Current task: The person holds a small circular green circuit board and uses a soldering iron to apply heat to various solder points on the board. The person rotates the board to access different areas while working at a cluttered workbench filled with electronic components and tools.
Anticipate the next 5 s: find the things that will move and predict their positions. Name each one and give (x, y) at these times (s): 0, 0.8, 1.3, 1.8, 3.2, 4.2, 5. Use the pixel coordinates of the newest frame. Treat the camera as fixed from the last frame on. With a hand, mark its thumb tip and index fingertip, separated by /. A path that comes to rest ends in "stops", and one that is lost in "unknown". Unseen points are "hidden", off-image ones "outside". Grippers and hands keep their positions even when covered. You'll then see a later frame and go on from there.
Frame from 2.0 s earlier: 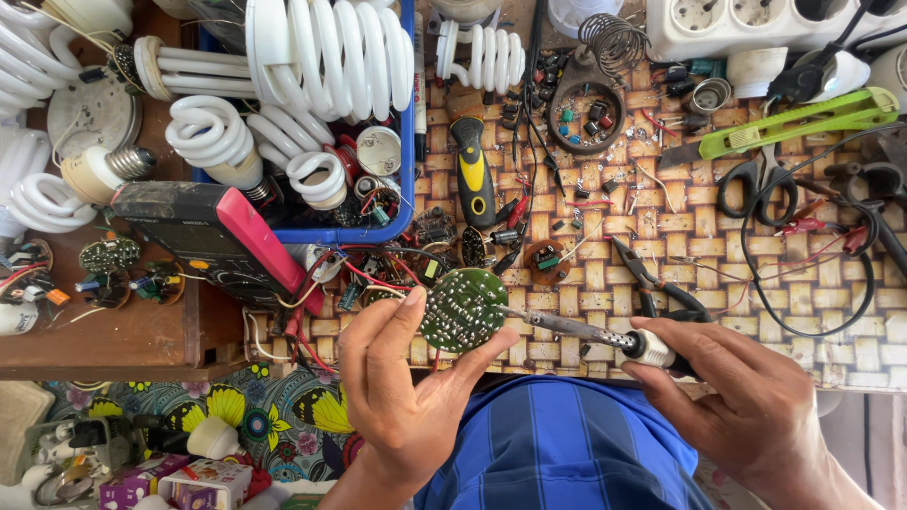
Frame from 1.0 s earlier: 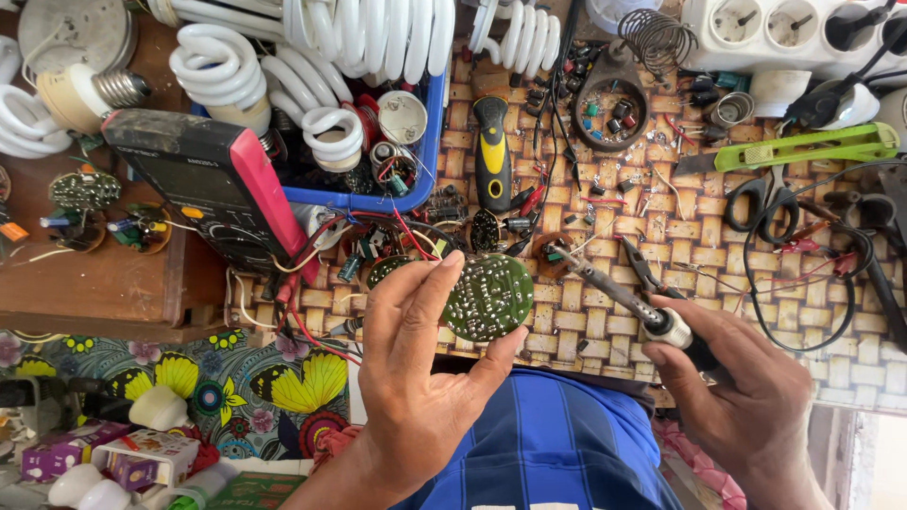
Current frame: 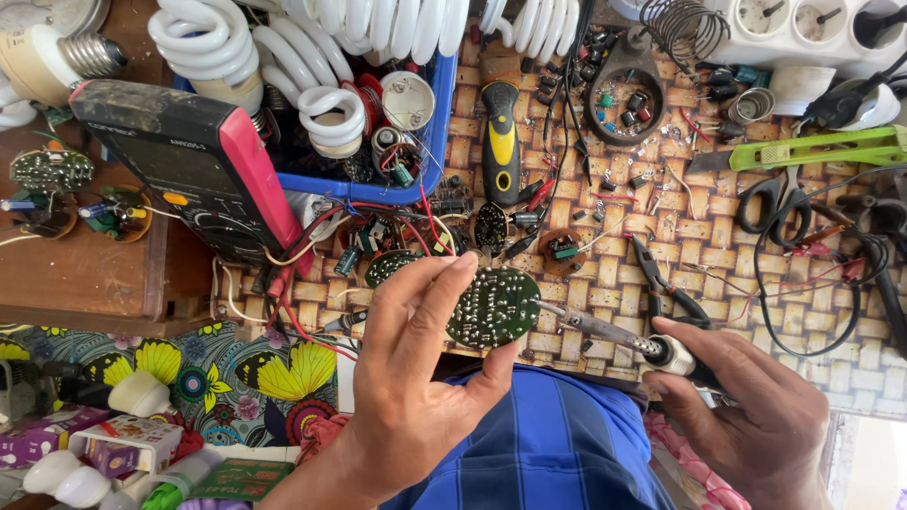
round green circuit board: (493, 307) (518, 315) (562, 330) (578, 334) (543, 330) (518, 323) (529, 317)
soldering iron: (659, 351) (656, 334) (628, 316) (644, 320) (672, 365) (674, 356) (678, 346)
left hand: (507, 330)/(463, 267) (531, 349)/(493, 268) (581, 356)/(555, 290) (607, 369)/(568, 304) (549, 372)/(534, 279) (539, 337)/(495, 284) (536, 340)/(509, 281)
right hand: (652, 375)/(671, 328) (633, 357)/(644, 320) (601, 346)/(599, 322) (616, 344)/(611, 326) (691, 395)/(666, 333) (675, 378)/(687, 335) (676, 366)/(690, 329)

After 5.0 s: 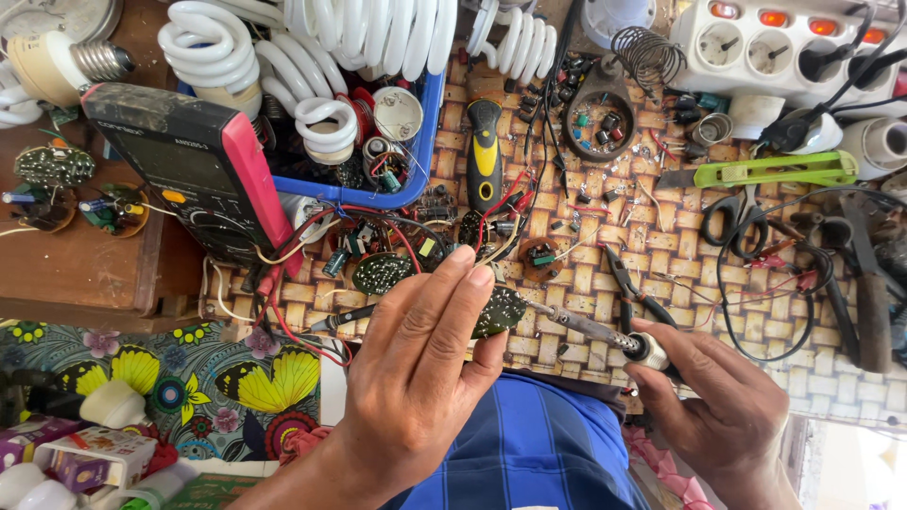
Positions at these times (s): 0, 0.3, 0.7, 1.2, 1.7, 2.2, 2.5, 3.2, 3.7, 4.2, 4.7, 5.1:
round green circuit board: (496, 310) (500, 306) (506, 297) (508, 296) (510, 295) (516, 295) (515, 296) (522, 300) (523, 301) (503, 294) (493, 298) (495, 301)
soldering iron: (639, 347) (650, 342) (663, 337) (669, 339) (668, 337) (661, 336) (662, 339) (666, 341) (665, 342) (666, 343) (653, 344) (647, 343)
left hand: (502, 331)/(478, 277) (500, 325)/(489, 266) (492, 308)/(501, 251) (481, 307)/(509, 253) (477, 308)/(514, 254) (487, 314)/(516, 256) (485, 311)/(518, 259) (491, 312)/(525, 259) (495, 314)/(526, 264) (491, 307)/(503, 249) (516, 328)/(484, 253) (520, 327)/(485, 261)
right hand: (637, 365)/(650, 331) (646, 357)/(657, 324) (655, 351)/(676, 321) (660, 349)/(686, 322) (656, 350)/(684, 320) (655, 349)/(678, 318) (655, 352)/(678, 318) (656, 356)/(677, 320) (658, 357)/(676, 321) (656, 364)/(671, 328) (650, 365)/(659, 327) (645, 366)/(652, 326)

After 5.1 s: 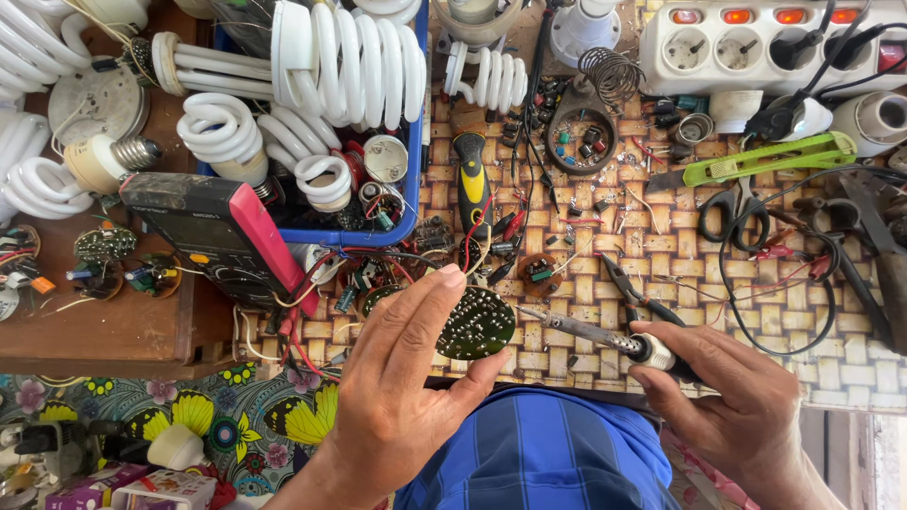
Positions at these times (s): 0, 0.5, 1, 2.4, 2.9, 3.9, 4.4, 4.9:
round green circuit board: (473, 323) (510, 324) (539, 327) (550, 335) (554, 338) (519, 331) (520, 345) (532, 345)
soldering iron: (641, 347) (638, 343) (619, 314) (622, 312) (625, 314) (644, 309) (655, 308) (641, 324)
left hand: (504, 344)/(457, 287) (541, 348)/(494, 287) (576, 380)/(517, 303) (566, 372)/(532, 317) (571, 367)/(541, 329) (538, 372)/(505, 284) (520, 389)/(515, 305) (536, 395)/(518, 296)
right hand: (640, 370)/(644, 329) (598, 363)/(608, 331) (583, 343)/(584, 322) (594, 344)/(584, 319) (596, 346)/(587, 320) (623, 339)/(607, 309) (648, 332)/(629, 300) (625, 354)/(619, 317)

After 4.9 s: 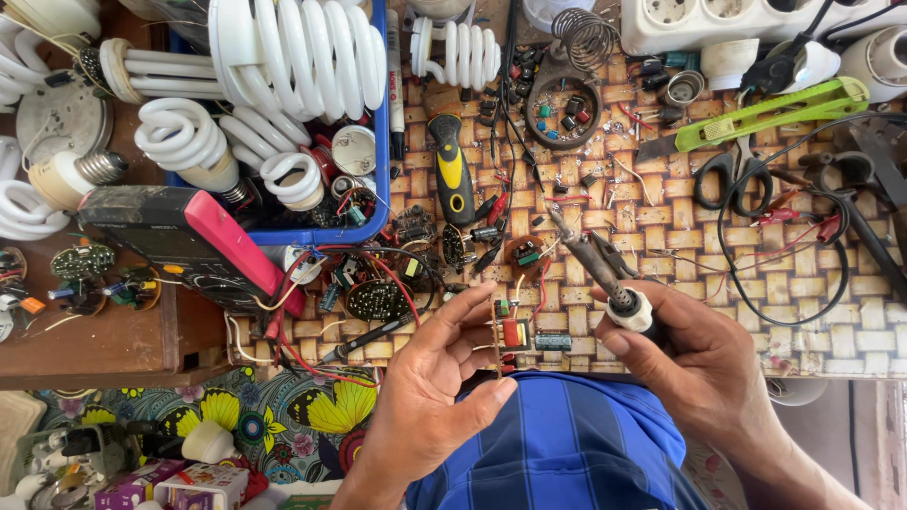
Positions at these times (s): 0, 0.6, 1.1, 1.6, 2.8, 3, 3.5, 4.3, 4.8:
round green circuit board: (506, 334) (507, 332) (521, 331) (531, 337) (541, 342) (544, 344) (543, 351) (529, 341) (536, 347)
soldering iron: (625, 303) (576, 318) (589, 317) (599, 318) (619, 310) (623, 313) (626, 314) (607, 312) (600, 292)
left hand: (510, 387)/(490, 284) (538, 356)/(482, 297) (497, 343)/(486, 326) (509, 361)/(499, 360) (514, 377)/(514, 370) (514, 380)/(521, 380) (532, 395)/(531, 391) (518, 368)/(520, 320) (507, 338)/(530, 308)
right hand: (609, 336)/(603, 297) (547, 355)/(545, 322) (554, 351)/(558, 323) (570, 343)/(563, 323) (580, 338)/(573, 329) (584, 340)/(575, 327) (586, 345)/(573, 328) (568, 343)/(562, 331) (564, 325)/(562, 327)

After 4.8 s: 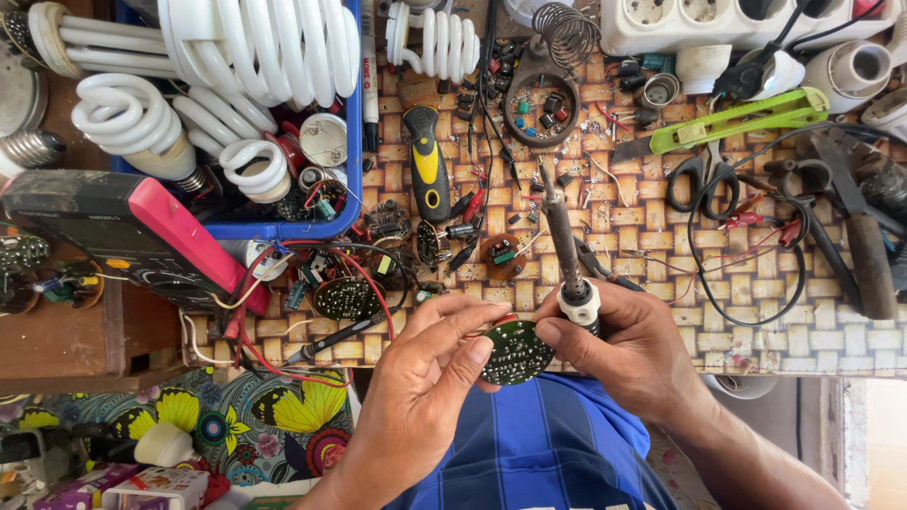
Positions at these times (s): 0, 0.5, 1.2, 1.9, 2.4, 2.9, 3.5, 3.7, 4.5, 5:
round green circuit board: (513, 351) (514, 349) (524, 342) (463, 325) (438, 331) (433, 335) (450, 341) stops
soldering iron: (577, 295) (572, 285) (582, 273) (614, 302) (610, 312) (603, 314) (605, 320) (603, 325) (598, 335) (594, 338)
left hand: (484, 343)/(508, 311) (492, 348)/(517, 309) (503, 336)/(527, 302) (442, 318)/(466, 278) (419, 315)/(450, 284) (411, 307)/(449, 292) (421, 328)/(446, 300) (419, 329)/(445, 301) (412, 336)/(437, 300) (407, 338)/(435, 300)
right hand: (541, 328)/(539, 330) (537, 316)/(551, 335) (552, 304)/(559, 326) (621, 329)/(617, 268) (610, 324)/(621, 284) (605, 325)/(614, 286) (603, 334)/(612, 291) (603, 340)/(611, 297) (598, 354)/(610, 302) (600, 359)/(608, 307)

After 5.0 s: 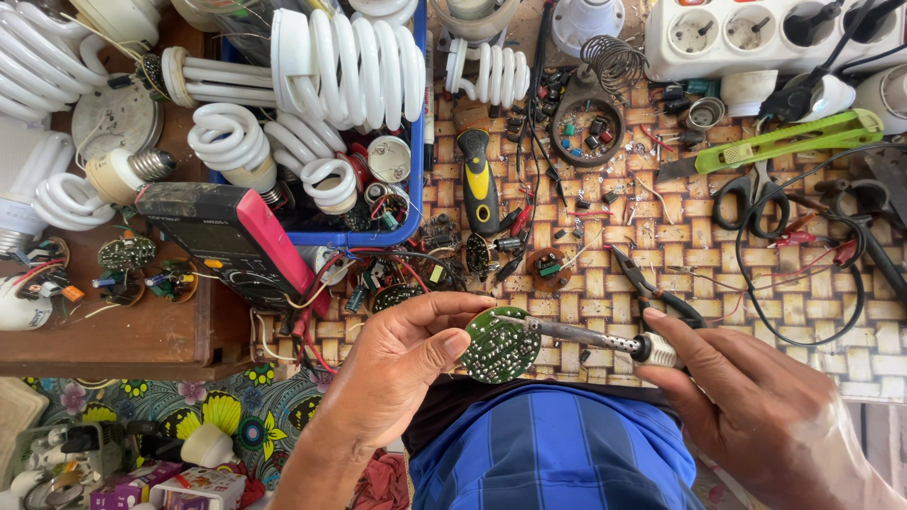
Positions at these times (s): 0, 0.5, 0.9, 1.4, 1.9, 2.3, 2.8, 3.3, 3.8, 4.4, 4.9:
round green circuit board: (500, 344) (502, 342) (501, 341) (504, 345) (510, 360) (514, 371) (517, 375) (521, 371) (526, 371) stops
soldering iron: (643, 347) (645, 349) (642, 347) (649, 348) (659, 357) (665, 361) (668, 362) stops
left hand: (467, 338)/(490, 306) (469, 334)/(489, 305) (471, 332)/(494, 300) (474, 340)/(493, 306) (482, 365)/(495, 324) (487, 379)/(500, 335) (489, 385)/(502, 340) (495, 387)/(504, 340) (498, 387)/(504, 340) (498, 383)/(501, 340) (499, 380)/(493, 340)
right hand: (650, 368)/(658, 317) (646, 376)/(667, 317) (650, 373)/(657, 315) (650, 371)/(660, 318) (662, 377)/(672, 321) (663, 383)/(677, 327) (665, 387)/(681, 328) (669, 388)/(683, 328) stops

